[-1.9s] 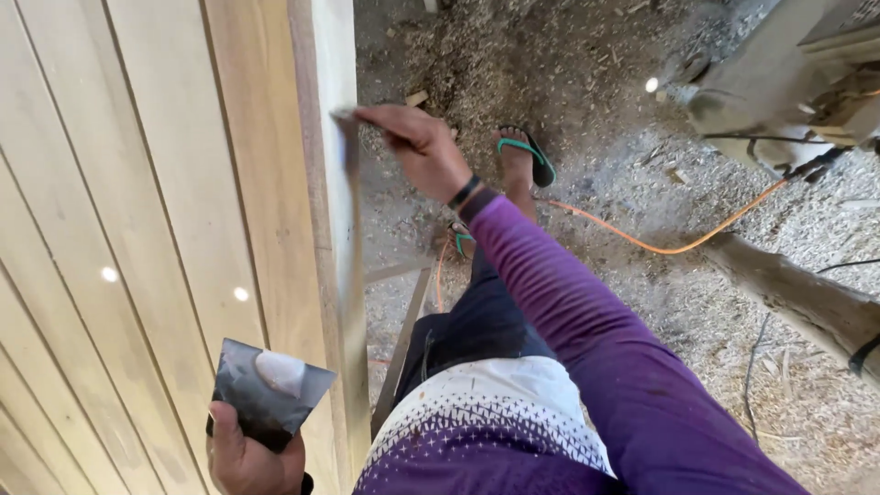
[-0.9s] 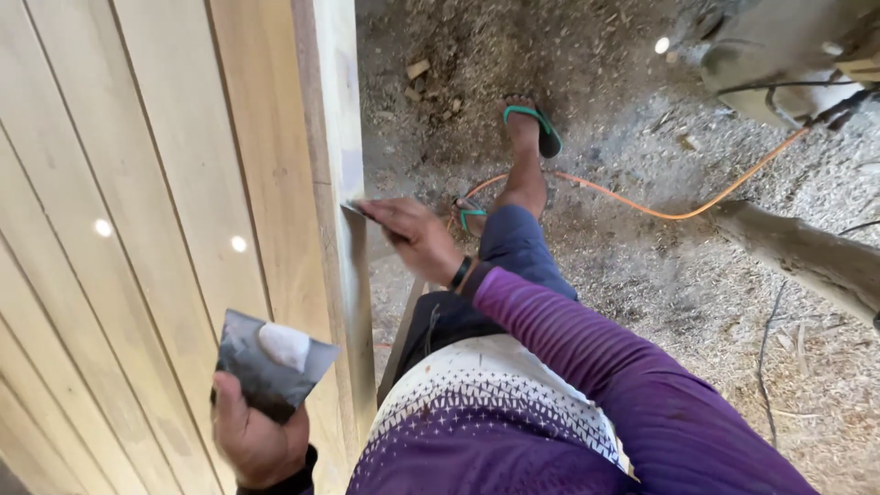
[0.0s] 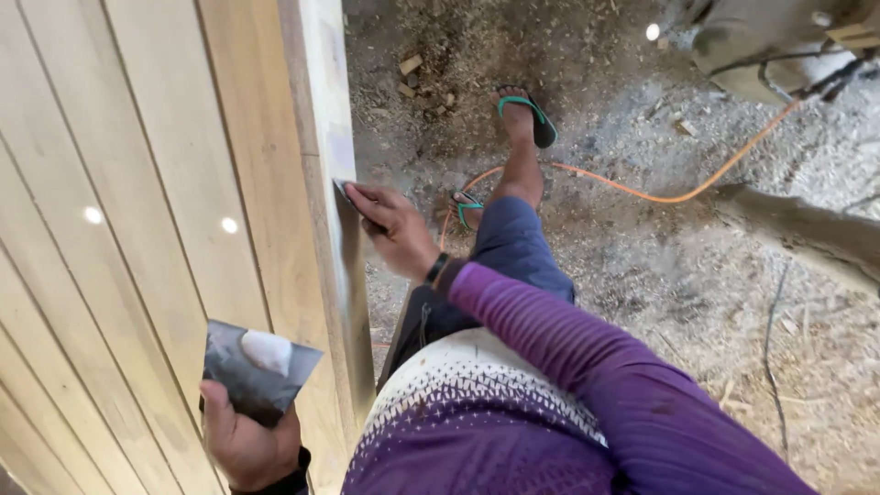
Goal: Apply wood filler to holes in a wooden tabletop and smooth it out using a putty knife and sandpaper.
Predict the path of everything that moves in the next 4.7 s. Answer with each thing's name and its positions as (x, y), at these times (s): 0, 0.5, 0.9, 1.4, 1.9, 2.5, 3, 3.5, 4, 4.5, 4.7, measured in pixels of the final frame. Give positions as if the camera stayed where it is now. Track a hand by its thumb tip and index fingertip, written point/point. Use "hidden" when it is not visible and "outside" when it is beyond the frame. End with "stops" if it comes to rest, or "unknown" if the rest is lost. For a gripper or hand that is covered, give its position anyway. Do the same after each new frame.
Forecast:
wide steel putty scraper with a blob of filler: (256, 370) (255, 410) (265, 420) (369, 460) outside outside outside outside outside outside outside
flat steel putty scraper: (352, 202) (365, 146) (439, 242) outside (392, 347) (375, 338) (394, 466) (394, 457) outside (388, 473) (387, 457)
left hand: (198, 390)/(230, 351) (202, 432)/(230, 385) (208, 453)/(226, 395) outside/(366, 488) outside outside outside outside outside outside outside
right hand: (376, 220)/(353, 186) (365, 132)/(369, 139) (444, 250)/(426, 208) outside (412, 350)/(395, 346) (395, 338)/(377, 339) (413, 458)/(390, 462) (396, 458)/(391, 437) outside/(385, 478) (395, 462)/(390, 452) (392, 446)/(387, 442)

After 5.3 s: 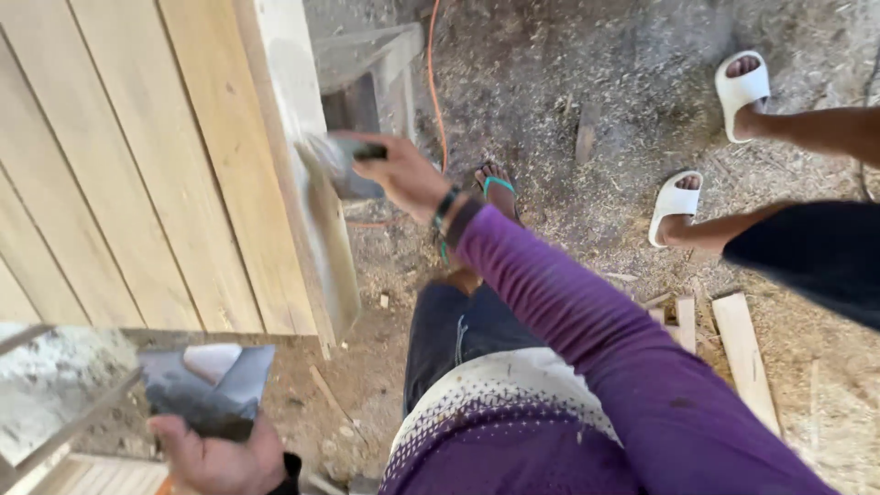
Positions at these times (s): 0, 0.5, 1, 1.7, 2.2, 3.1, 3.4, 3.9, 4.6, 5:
wide steel putty scraper with a blob of filler: (206, 389) (203, 444) (188, 483) (210, 458) (208, 460) (274, 447) (276, 467) (278, 435) (236, 459) (75, 445)
flat steel putty scraper: (340, 162) (349, 215) (345, 211) (347, 198) (386, 261) (351, 374) (338, 433) (245, 479) (209, 461) (71, 441)
left hand: (154, 425)/(173, 365) (151, 487)/(171, 432) outside/(176, 453) outside/(178, 435) (161, 490)/(180, 431) outside/(242, 462) outside/(281, 480) (262, 448)/(278, 419) (192, 460)/(218, 431) (31, 472)/(77, 429)
right hand: (355, 170)/(336, 137) (359, 231)/(340, 203) (354, 227)/(341, 201) (359, 212)/(340, 191) (388, 245)/(378, 242) (357, 353)/(343, 333) (322, 412)/(299, 394) (274, 485)/(238, 471) (252, 460)/outside (109, 442)/(58, 456)

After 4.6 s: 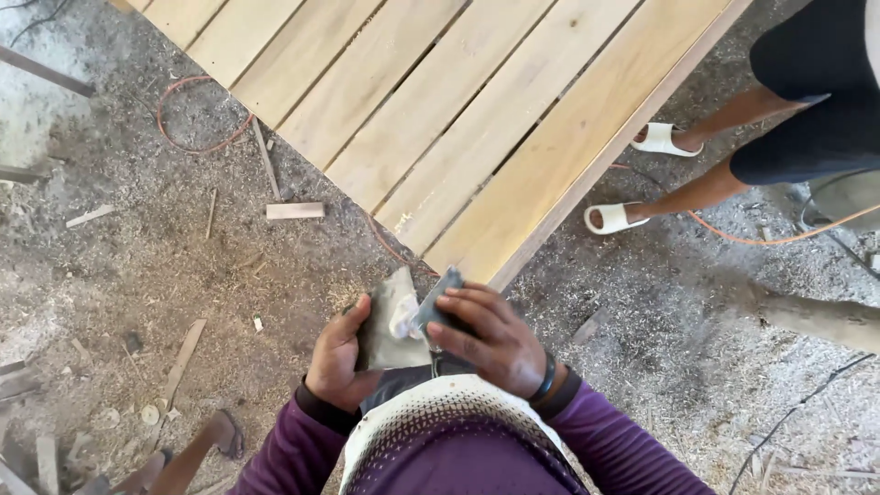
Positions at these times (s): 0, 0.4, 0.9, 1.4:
wide steel putty scraper with a blob of filler: (393, 325) (317, 200) (255, 153) (102, 135)
flat steel putty scraper: (439, 305) (386, 200) (286, 164) (252, 78)
left hand: (359, 295)/(397, 292) (269, 185)/(314, 191) (202, 137)/(235, 169) (37, 125)/(71, 114)
right hand: (453, 334)/(428, 324) (404, 226)/(377, 200) (296, 188)/(270, 162) (253, 101)/(240, 98)

